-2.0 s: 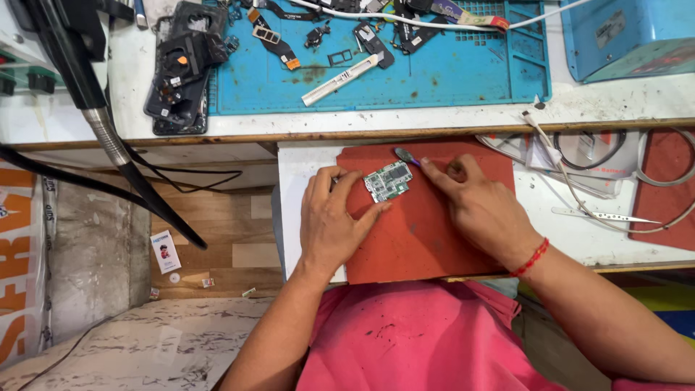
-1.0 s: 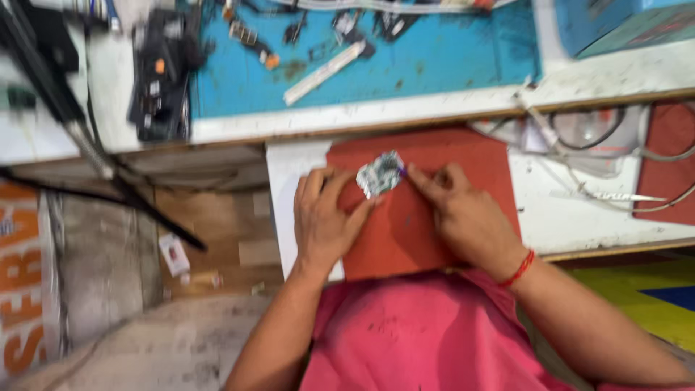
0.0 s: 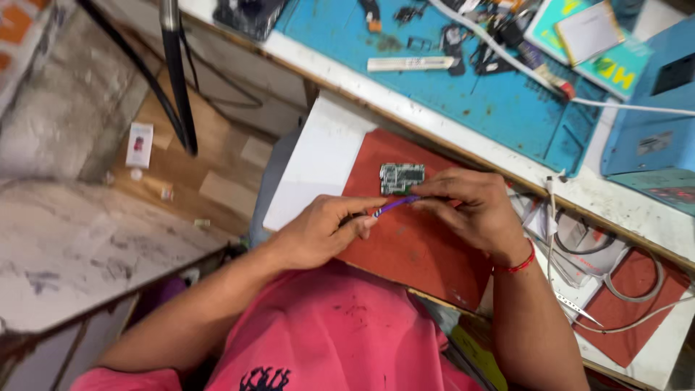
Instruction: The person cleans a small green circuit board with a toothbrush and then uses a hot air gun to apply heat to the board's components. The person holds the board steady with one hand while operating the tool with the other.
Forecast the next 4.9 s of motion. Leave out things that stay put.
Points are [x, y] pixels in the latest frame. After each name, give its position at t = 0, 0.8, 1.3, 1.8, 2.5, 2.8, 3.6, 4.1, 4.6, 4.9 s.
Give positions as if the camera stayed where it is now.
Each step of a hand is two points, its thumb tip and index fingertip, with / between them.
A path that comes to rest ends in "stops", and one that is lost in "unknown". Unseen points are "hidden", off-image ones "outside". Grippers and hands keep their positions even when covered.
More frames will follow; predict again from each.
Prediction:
purple toothbrush: [387, 207] [379, 194] [355, 192] [366, 201] [371, 218] [374, 214] [367, 184] [363, 195] [358, 191] [378, 213]
small green circuit board: [402, 178] [395, 189] stops
left hand: [370, 219]/[387, 200] [346, 228]/[366, 188] [330, 228]/[346, 189] [337, 234]/[353, 196] [338, 247]/[361, 209] [339, 243]/[363, 210] [338, 215]/[355, 179] [333, 229]/[352, 191] [332, 224]/[350, 186] [346, 241]/[370, 206]
right hand: [422, 206]/[416, 187] [396, 213]/[417, 187] [409, 209]/[410, 184] stops

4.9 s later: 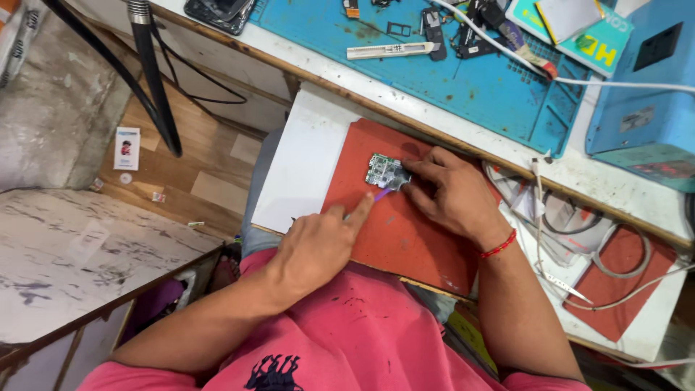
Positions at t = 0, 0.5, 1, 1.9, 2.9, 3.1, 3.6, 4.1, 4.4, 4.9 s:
purple toothbrush: [375, 199] [371, 197] [372, 200] [368, 192] [368, 185] [373, 188] [373, 193] [367, 195] [351, 179] [354, 169]
left hand: [343, 227]/[366, 191] [342, 227]/[365, 194] [347, 226]/[366, 197] [330, 221]/[363, 187] [329, 214]/[359, 177] [338, 216]/[367, 182] [333, 219]/[363, 186] [334, 214]/[356, 182] [330, 208]/[354, 175] [328, 206]/[351, 172]

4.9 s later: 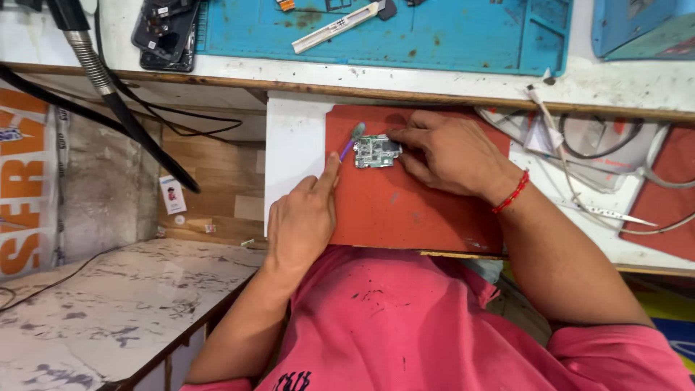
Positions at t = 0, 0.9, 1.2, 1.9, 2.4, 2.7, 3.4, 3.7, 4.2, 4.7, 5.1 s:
purple toothbrush: [341, 157] [371, 179] [369, 182] [350, 171] [347, 172] [342, 168] [411, 142] [377, 154] [369, 158] [372, 166] [399, 144]
small green circuit board: [377, 151] [371, 145] [375, 153] [372, 149] [374, 153] [366, 153] [361, 149] [365, 149] [367, 151] [367, 148] [374, 151]
left hand: [327, 201]/[339, 161] [349, 214]/[359, 169] [343, 211]/[350, 168] [328, 213]/[339, 170] [328, 216]/[338, 173] [334, 192]/[341, 171] [355, 167]/[339, 132] [358, 174]/[339, 136] [359, 174]/[338, 127] [364, 171]/[344, 142] [367, 177]/[342, 148]
right hand: [403, 158]/[391, 133] [400, 154]/[397, 130] [402, 156]/[394, 131] [400, 160]/[389, 135] [398, 162]/[389, 138] [388, 169]/[381, 145] [422, 174]/[411, 133] [406, 194]/[377, 159] [408, 200]/[372, 161] [408, 200]/[378, 161] [416, 196]/[391, 158]

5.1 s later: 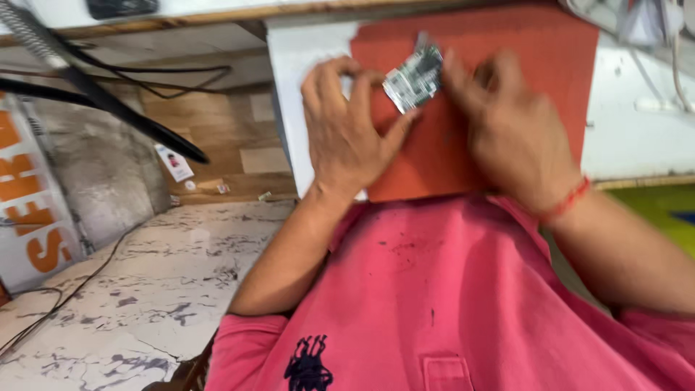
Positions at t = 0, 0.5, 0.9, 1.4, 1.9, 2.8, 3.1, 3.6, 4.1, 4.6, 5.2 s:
purple toothbrush: [445, 63] [436, 96] [446, 64] [438, 63] [416, 99] [420, 92] [407, 73] [430, 82] [424, 103] [421, 94] [424, 110]
small green circuit board: [414, 79] [413, 75] [412, 81] [413, 77] [414, 75] [406, 70] [407, 73] [408, 65] [408, 75] [404, 76] [399, 81]
left hand: [410, 115]/[373, 85] [409, 114]/[376, 82] [412, 116]/[379, 85] [410, 118]/[380, 88] [409, 113]/[376, 75] [404, 112]/[370, 66] [405, 114]/[367, 63] [406, 111]/[373, 73] [403, 111]/[370, 74] [402, 114]/[373, 73] [403, 115]/[358, 68]
right hand: [475, 128]/[437, 84] [484, 135]/[440, 85] [483, 109]/[444, 58] [476, 116]/[433, 73] [481, 104]/[419, 81] [483, 136]/[422, 90] [468, 125]/[418, 77] [469, 121]/[426, 81] [472, 118]/[424, 82] [467, 116]/[422, 76] [467, 128]/[416, 94]

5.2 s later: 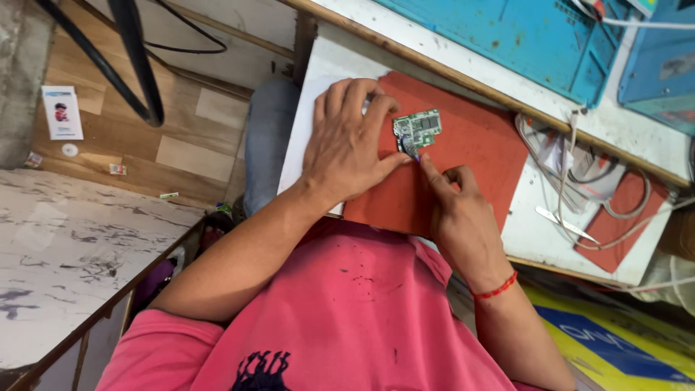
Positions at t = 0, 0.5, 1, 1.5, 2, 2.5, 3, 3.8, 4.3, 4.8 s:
purple toothbrush: [420, 161] [416, 135] [437, 139] [444, 127] [419, 123] [442, 125] [423, 135] [449, 117] [425, 130] [424, 148]
small green circuit board: [417, 130] [419, 132] [425, 126] [422, 127] [426, 127] [429, 121] [427, 124] stops
left hand: [405, 157]/[392, 104] [407, 155]/[394, 112] [410, 154]/[399, 120] [411, 154]/[401, 120] [409, 154]/[405, 111] [411, 155]/[406, 115] [411, 153]/[403, 117] [412, 159]/[402, 114] [409, 156]/[400, 111] [411, 156]/[402, 119]
right hand: [445, 188]/[421, 146] [440, 173]/[421, 134] [457, 174]/[443, 132] [450, 172]/[437, 131] [436, 171]/[422, 130] [451, 178]/[436, 133] [447, 172]/[433, 129] [467, 157]/[441, 121] [454, 167]/[421, 134] [451, 183]/[437, 138]

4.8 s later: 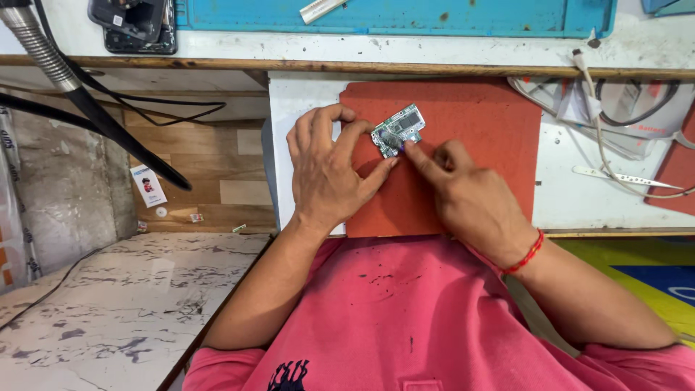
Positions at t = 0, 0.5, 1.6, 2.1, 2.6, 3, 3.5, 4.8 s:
purple toothbrush: [406, 148] [397, 150] [416, 128] [427, 151] [409, 151] [398, 148] [432, 128] [590, 111]
small green circuit board: [397, 130] [397, 127] [399, 133] [401, 130] [402, 133] [403, 132] [401, 135] [442, 152]
left hand: [392, 161]/[368, 130] [393, 163]/[369, 120] [391, 164]/[367, 135] [395, 162]/[366, 132] [393, 162]/[367, 129] [394, 161]/[367, 127] [396, 166]/[371, 134] [263, 174]/[239, 125]
right hand: [448, 175]/[416, 135] [438, 188]/[402, 145] [448, 168]/[415, 129] [464, 181]/[429, 134] [465, 158]/[419, 130] [454, 152]/[404, 130] [466, 159]/[429, 125] [522, 175]/[555, 101]

